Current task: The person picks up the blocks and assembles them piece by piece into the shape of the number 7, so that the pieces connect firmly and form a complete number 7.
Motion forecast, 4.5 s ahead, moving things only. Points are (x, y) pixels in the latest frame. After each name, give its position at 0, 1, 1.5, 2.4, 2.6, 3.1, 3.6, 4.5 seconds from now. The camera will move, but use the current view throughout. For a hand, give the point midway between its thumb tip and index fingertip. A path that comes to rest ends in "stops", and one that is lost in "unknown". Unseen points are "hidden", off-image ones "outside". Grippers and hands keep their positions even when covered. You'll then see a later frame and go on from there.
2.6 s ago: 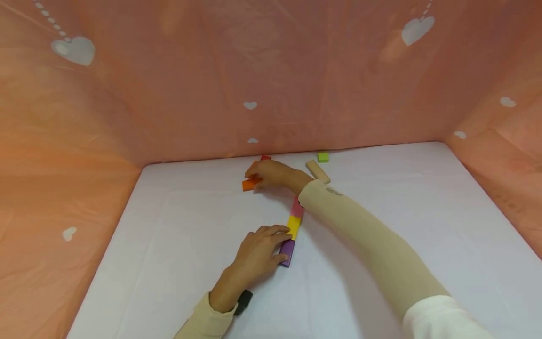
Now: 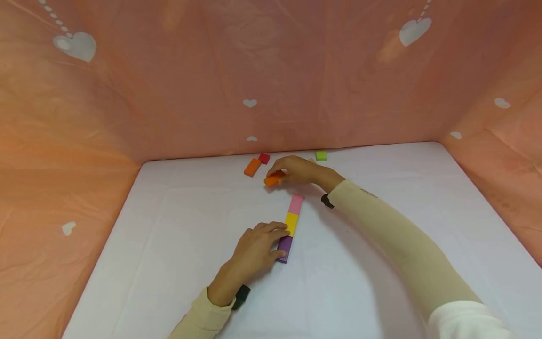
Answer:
left hand: (286, 245) (286, 245) (285, 245) (287, 241) (287, 241) (290, 234) stops
right hand: (268, 184) (263, 188) (264, 188) (305, 170) (305, 170) (312, 169) (314, 171) (309, 175)

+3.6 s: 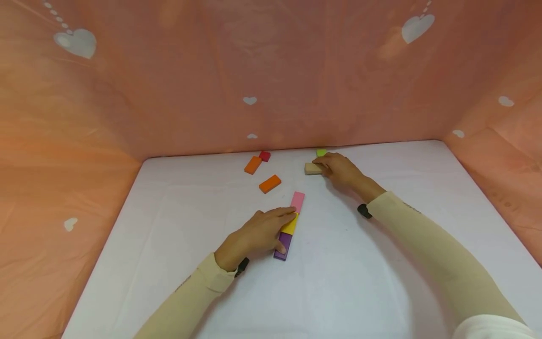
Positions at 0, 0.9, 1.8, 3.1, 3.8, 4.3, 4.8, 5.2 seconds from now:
long plain wooden block: (316, 169) (310, 176) (303, 183) (302, 186) stops
right hand: (315, 169) (309, 173) (300, 181) (297, 188) (297, 190) stops

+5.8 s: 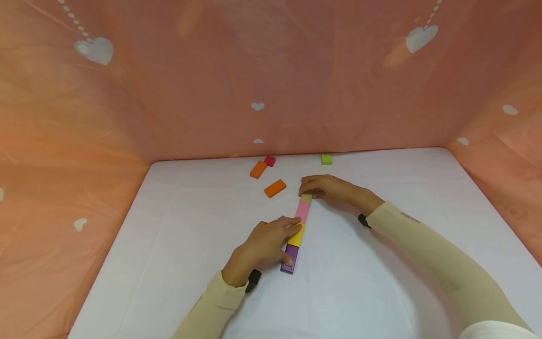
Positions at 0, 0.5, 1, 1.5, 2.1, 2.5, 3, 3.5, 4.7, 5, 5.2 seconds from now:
small lime green block: (326, 159) (326, 159) (327, 160) (326, 162) (327, 165) (329, 164) (329, 166) (326, 166) (314, 173) stops
right hand: (301, 197) (309, 182) (322, 165) (323, 166) (325, 165) (325, 164) (325, 167) (323, 167) (310, 174) stops

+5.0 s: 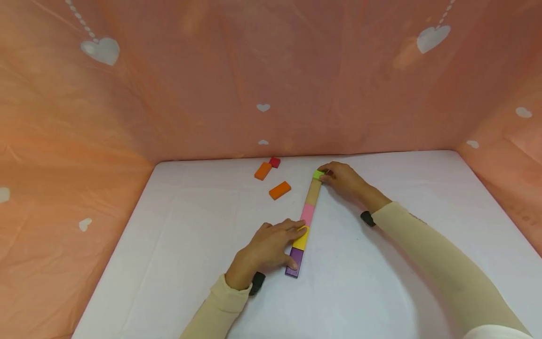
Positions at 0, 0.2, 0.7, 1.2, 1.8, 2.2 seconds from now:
left hand: (300, 248) (300, 248) (300, 248) (301, 244) (291, 218) (278, 188)

